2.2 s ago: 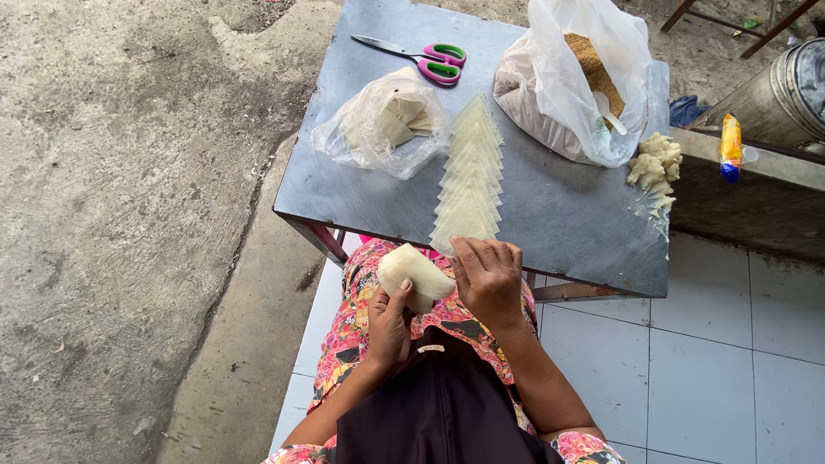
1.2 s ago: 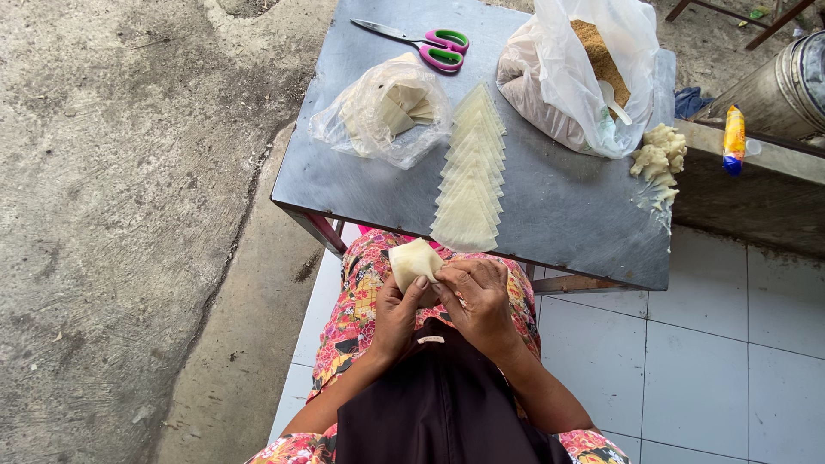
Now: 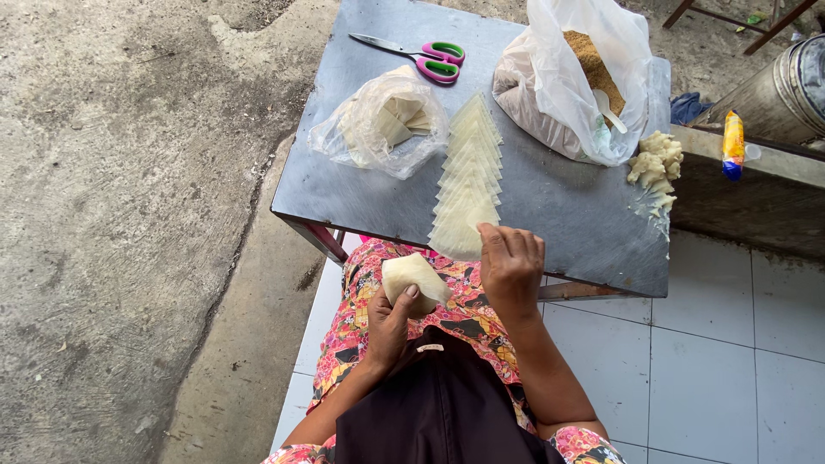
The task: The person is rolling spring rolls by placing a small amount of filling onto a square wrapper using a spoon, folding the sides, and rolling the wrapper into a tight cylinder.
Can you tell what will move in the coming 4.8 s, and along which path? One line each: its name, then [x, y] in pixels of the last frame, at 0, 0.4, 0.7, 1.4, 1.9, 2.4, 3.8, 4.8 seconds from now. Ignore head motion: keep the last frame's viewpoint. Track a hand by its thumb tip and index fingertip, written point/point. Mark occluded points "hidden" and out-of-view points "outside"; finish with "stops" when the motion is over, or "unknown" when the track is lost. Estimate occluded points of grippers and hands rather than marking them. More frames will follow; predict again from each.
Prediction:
stack of pale wrappers: [412, 280] [412, 279] [412, 279] [413, 280] [414, 279] [422, 281] [412, 283] [371, 205]
thin translucent wrapper: hidden hidden hidden hidden hidden [453, 272] [458, 245] [460, 250]
left hand: [411, 289]/[419, 280] [411, 287]/[420, 280] [410, 288]/[418, 277] [412, 288]/[419, 277] [416, 289]/[424, 279] [421, 291]/[432, 281] [410, 289]/[421, 281] [374, 216]/[379, 207]
right hand: [485, 237]/[483, 221] [463, 254]/[456, 237] [456, 256]/[452, 240] [447, 258]/[450, 239] [432, 318]/[442, 288] [465, 284]/[457, 278] [461, 263]/[454, 256] [443, 278]/[454, 254]

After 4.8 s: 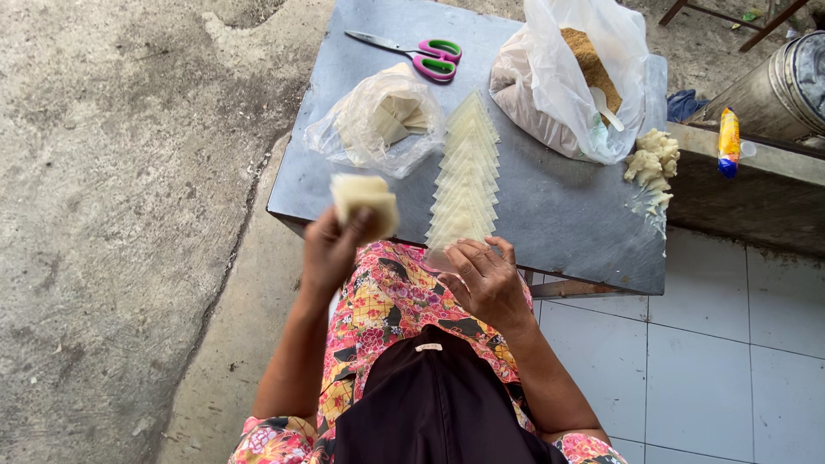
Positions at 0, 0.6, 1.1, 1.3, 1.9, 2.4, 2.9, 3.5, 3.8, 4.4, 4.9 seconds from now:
stack of pale wrappers: [365, 204] [319, 178] [316, 186] stops
left hand: [367, 214]/[373, 205] [315, 173]/[282, 151] [448, 249]/[445, 237] [448, 246]/[440, 243] [450, 245]/[439, 245] [452, 243]/[438, 244] [455, 242]/[436, 246] [455, 236]/[439, 238] [453, 235]/[440, 237] [453, 224]/[446, 213] [455, 221]/[449, 211]
right hand: [439, 277]/[449, 252] [449, 265]/[445, 250] [469, 242]/[463, 229] [467, 226]/[468, 209] [451, 232]/[452, 222] [454, 219]/[452, 205] [473, 219]/[476, 206] [494, 284]/[500, 274] [466, 285]/[469, 271] [471, 276]/[468, 276] [467, 277]/[465, 274]

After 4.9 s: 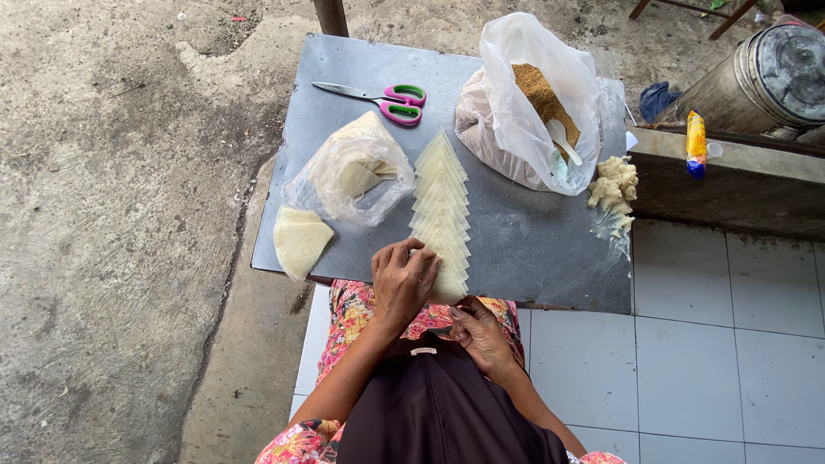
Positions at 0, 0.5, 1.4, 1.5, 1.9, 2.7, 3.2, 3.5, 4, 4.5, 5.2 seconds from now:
left hand: [437, 263]/[430, 254] [436, 263]/[430, 258] [441, 263]/[435, 257] [441, 263]/[435, 257] [438, 262]/[430, 257] [434, 261]/[429, 255] [435, 264]/[433, 256] [445, 277]/[438, 263] [442, 292]/[433, 264] stops
right hand: [455, 310]/[453, 305] [453, 309]/[452, 310] [444, 315]/[439, 311] [444, 315]/[441, 314] [446, 312]/[443, 317] [447, 314]/[442, 315] [447, 313]/[442, 316] [448, 314]/[441, 311] [587, 271]/[582, 252] [628, 252]/[625, 223] [625, 262]/[620, 235]

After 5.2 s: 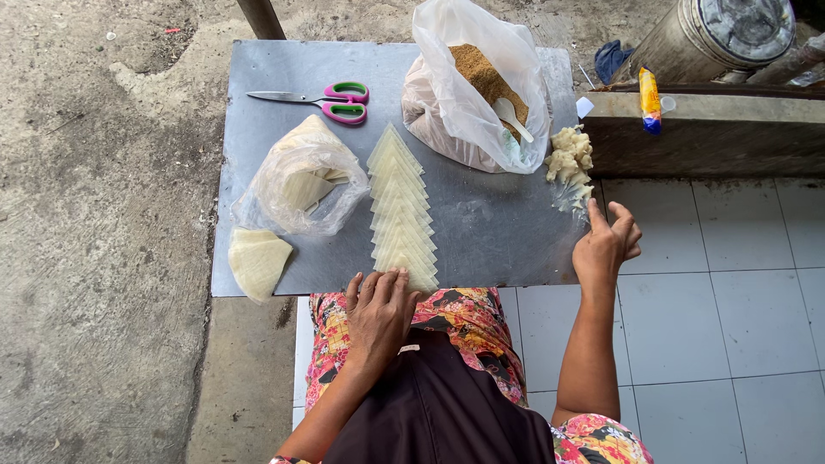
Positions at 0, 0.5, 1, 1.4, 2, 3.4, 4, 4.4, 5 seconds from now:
left hand: [416, 294]/[401, 269] [416, 293]/[402, 269] [415, 295]/[402, 269] [415, 295]/[402, 268] [417, 299]/[403, 269] [413, 295]/[406, 270] [414, 293]/[407, 273] [406, 285]/[407, 273] [402, 274]/[376, 236]
right hand: [595, 232]/[586, 206] [592, 234]/[570, 211] [599, 226]/[584, 196] [590, 217]/[571, 206] [444, 264]/[413, 254] [434, 259]/[404, 262] [434, 229]/[402, 237] [435, 205]/[398, 216] [434, 197]/[398, 206]

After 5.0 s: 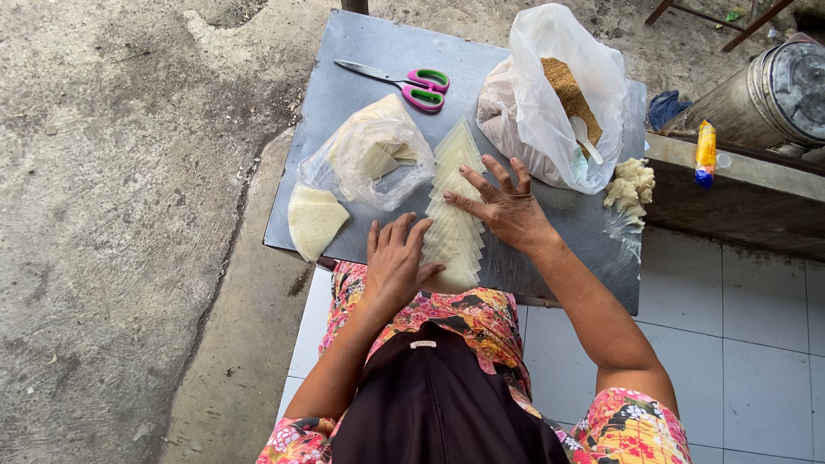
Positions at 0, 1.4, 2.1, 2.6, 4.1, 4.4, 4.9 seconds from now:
left hand: [442, 265]/[426, 223] [444, 221]/[439, 209] [444, 222]/[438, 212] [443, 220]/[436, 211] [446, 200]/[442, 188] stops
right hand: [484, 199]/[448, 199] [494, 171]/[457, 167] [541, 201]/[517, 182] [644, 257]/[638, 226] [486, 182]/[459, 174] [488, 171]/[469, 160] [493, 176]/[454, 178]

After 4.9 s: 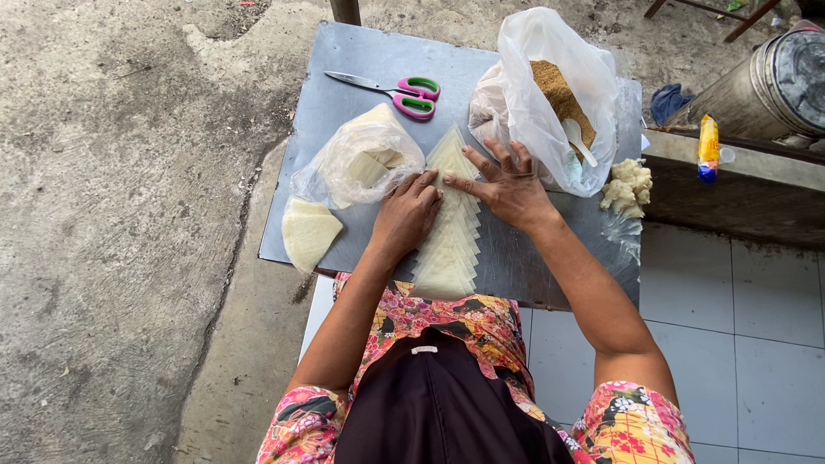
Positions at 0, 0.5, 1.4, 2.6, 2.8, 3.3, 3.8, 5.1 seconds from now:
left hand: [439, 203]/[432, 196] [440, 200]/[431, 195] [442, 197]/[431, 195] [438, 192]/[427, 190] [438, 190]/[427, 189] [438, 189]/[426, 188] [432, 183]/[430, 181] [406, 299]/[419, 296]
right hand: [486, 177]/[446, 181] [481, 152]/[450, 148] [482, 136]/[456, 123] [676, 263]/[643, 233] [665, 251]/[626, 224] [658, 261]/[633, 232] [675, 297]/[672, 288] [437, 294]/[423, 282]

